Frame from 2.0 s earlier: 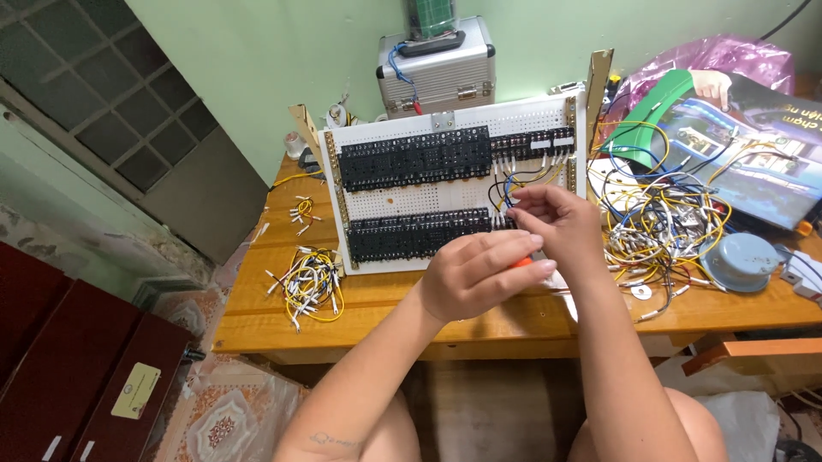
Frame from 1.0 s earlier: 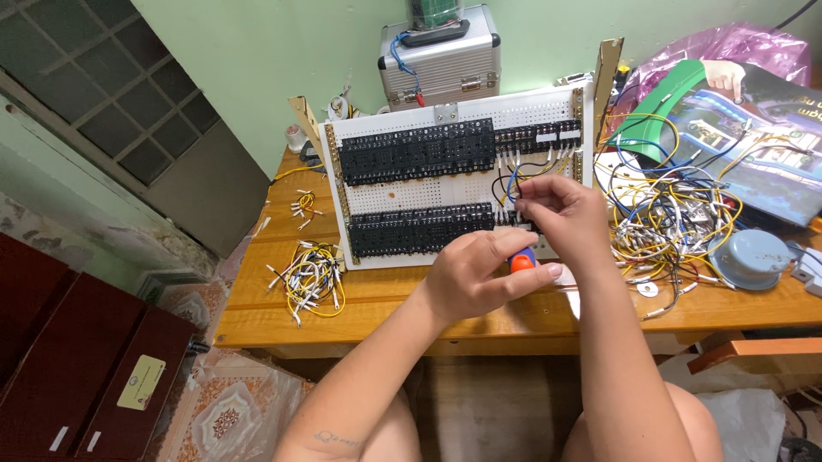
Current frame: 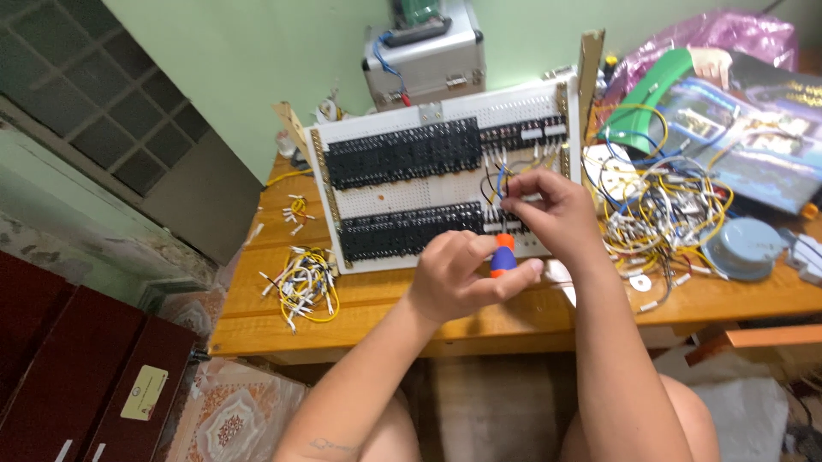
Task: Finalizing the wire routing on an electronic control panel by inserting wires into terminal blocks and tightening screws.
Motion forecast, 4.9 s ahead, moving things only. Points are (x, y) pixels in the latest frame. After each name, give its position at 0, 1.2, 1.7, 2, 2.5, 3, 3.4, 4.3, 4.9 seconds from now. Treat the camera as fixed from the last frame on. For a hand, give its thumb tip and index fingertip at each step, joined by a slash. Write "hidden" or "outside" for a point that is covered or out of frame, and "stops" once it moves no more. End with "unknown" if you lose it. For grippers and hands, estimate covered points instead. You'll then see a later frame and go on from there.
orange and blue screwdriver: (503, 248) (490, 249) (493, 247) (492, 247) (496, 257) (491, 241) (488, 239) (488, 244) (475, 240)
left hand: (512, 273)/(541, 267) (510, 283)/(514, 258) (514, 280)/(514, 261) (503, 272)/(527, 264) (507, 274)/(529, 263) (509, 264)/(516, 244) (505, 266)/(510, 246) (494, 264)/(513, 260) (493, 267)/(487, 263)

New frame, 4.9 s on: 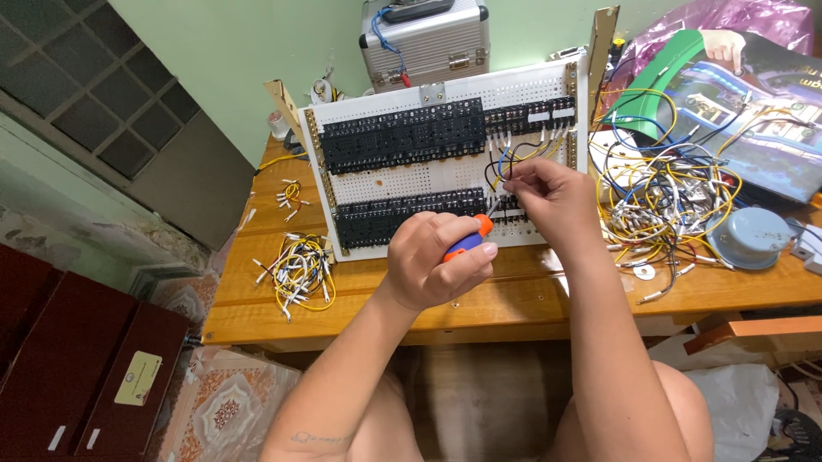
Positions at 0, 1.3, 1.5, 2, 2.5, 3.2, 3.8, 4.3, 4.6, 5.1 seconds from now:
orange and blue screwdriver: (479, 228) (499, 244) (513, 249) (516, 265) (501, 238) (510, 245) (505, 239) (510, 254) (500, 252) (514, 251)
left hand: (497, 256)/(492, 253) (516, 255)/(534, 250) (527, 275)/(550, 258) (534, 295)/(569, 272) (525, 289)/(557, 275) (518, 274)/(550, 281) (513, 272)/(545, 269) (519, 281)/(550, 274) (507, 267)/(538, 262) (529, 301)/(563, 306)
right hand: (514, 187)/(509, 178) (512, 197)/(510, 189) (510, 195)/(510, 188) (506, 196)/(509, 188) (508, 194)/(510, 186) (506, 197)/(508, 188) (507, 195)/(509, 188) (510, 193)/(510, 188) (567, 161)/(574, 156) (513, 171)/(516, 169)

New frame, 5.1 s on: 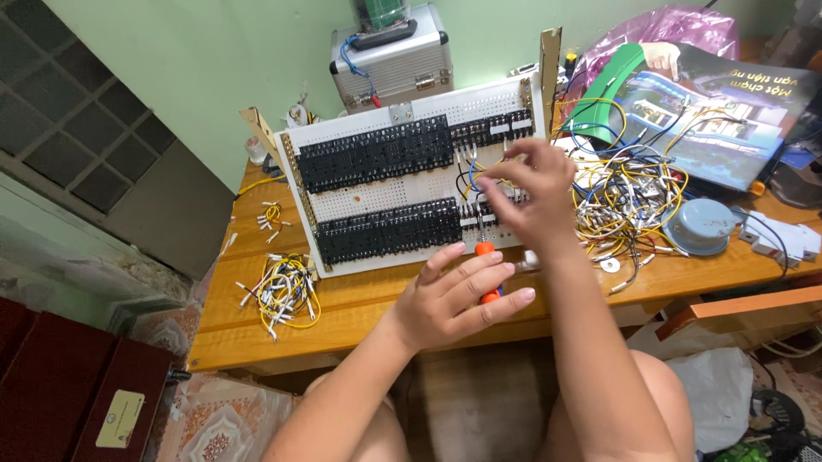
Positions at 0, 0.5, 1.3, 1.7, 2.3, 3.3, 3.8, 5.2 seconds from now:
orange and blue screwdriver: (485, 253) (484, 255) (474, 259) (438, 206) (491, 154) (471, 202) (493, 234) (516, 246)
left hand: (504, 299)/(534, 301) (505, 299)/(530, 303) (484, 288)/(504, 300) (429, 222)/(405, 208) (488, 169)/(480, 147) (466, 220)/(442, 204) (503, 265)/(502, 254) (540, 284)/(562, 284)
right hand: (482, 180)/(484, 178) (511, 178)/(512, 169) (521, 175)/(539, 143) (523, 183)/(538, 148) (523, 175)/(530, 141) (518, 179)/(519, 151) (511, 216)/(514, 172) (510, 217)/(515, 171)

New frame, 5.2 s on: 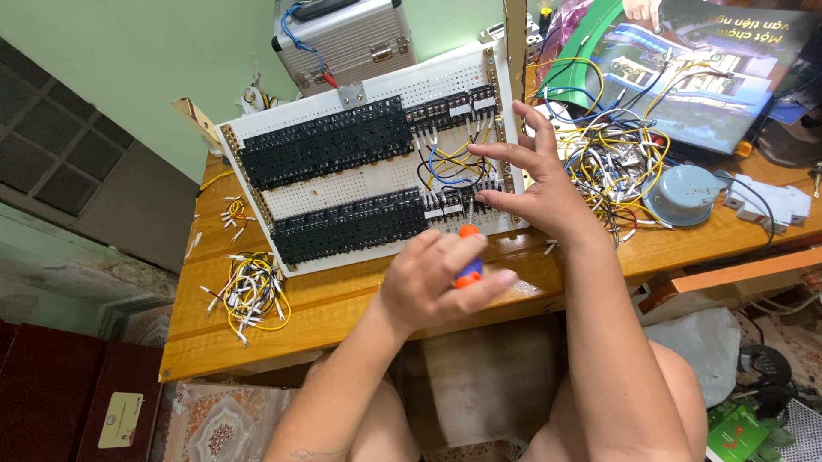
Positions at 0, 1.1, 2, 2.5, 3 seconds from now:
orange and blue screwdriver: (469, 239) (455, 261) (447, 264) (452, 274) (454, 278)
left hand: (498, 277)/(517, 280) (484, 285)/(498, 297) (432, 237)/(415, 214) (443, 252)/(433, 228) (447, 257)/(437, 232)
right hand: (473, 199)/(473, 148) (545, 163)/(549, 140) (607, 126)/(616, 119) (594, 142)/(587, 139) (599, 151)/(604, 120)

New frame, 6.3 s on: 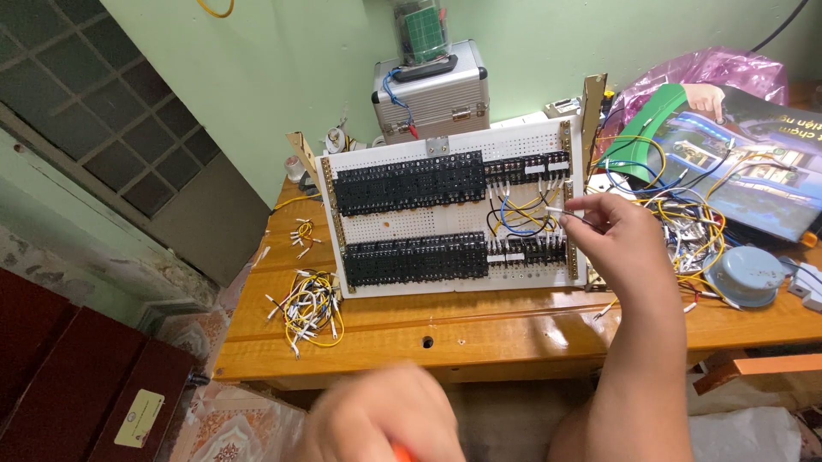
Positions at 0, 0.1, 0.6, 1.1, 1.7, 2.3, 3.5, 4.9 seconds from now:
orange and blue screwdriver: (402, 453) (433, 426) (457, 176) (486, 175) (487, 179) (488, 180) (511, 183) (524, 193)
black jumper wire with white ferrules: (573, 214) (568, 213) (551, 190) (536, 205) (537, 213) (535, 214) (536, 216) hidden
left hand: outside/(381, 461) (376, 435)/(403, 425) (444, 181)/(426, 152) (483, 189)/(483, 169) (483, 193)/(481, 174) (484, 194)/(482, 173) (516, 203)/(528, 185) (530, 206)/(556, 182)
right hand: (566, 221)/(565, 211) (565, 219)/(564, 224) (544, 188)/(544, 182) (533, 201)/(531, 200) (533, 206)/(529, 211) (531, 204)/(527, 206) (528, 196)/(526, 210) (531, 191)/(526, 206)

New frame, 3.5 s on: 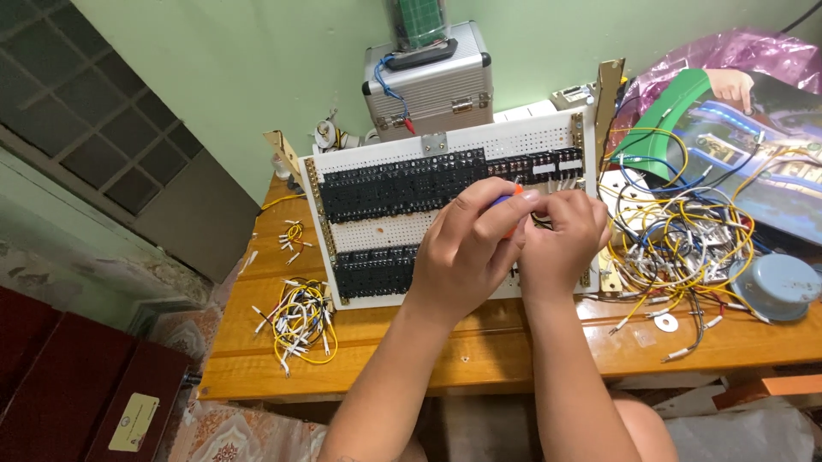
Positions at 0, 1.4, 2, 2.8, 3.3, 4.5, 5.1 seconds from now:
orange and blue screwdriver: (514, 194) (528, 206) (522, 205) (518, 193) (513, 196) (531, 184) (541, 196)
left hand: (518, 215)/(534, 199) (535, 219)/(567, 195) (528, 217)/(567, 180) (561, 222)/(546, 193) (547, 234)/(568, 182) (543, 208)/(537, 187) (568, 227)/(569, 205)
right hand: (531, 198)/(529, 214) (534, 193)/(529, 210) (524, 198)/(530, 213) (570, 203)/(553, 222) (541, 205)/(533, 196) (522, 207)/(522, 208) (532, 205)/(541, 217)

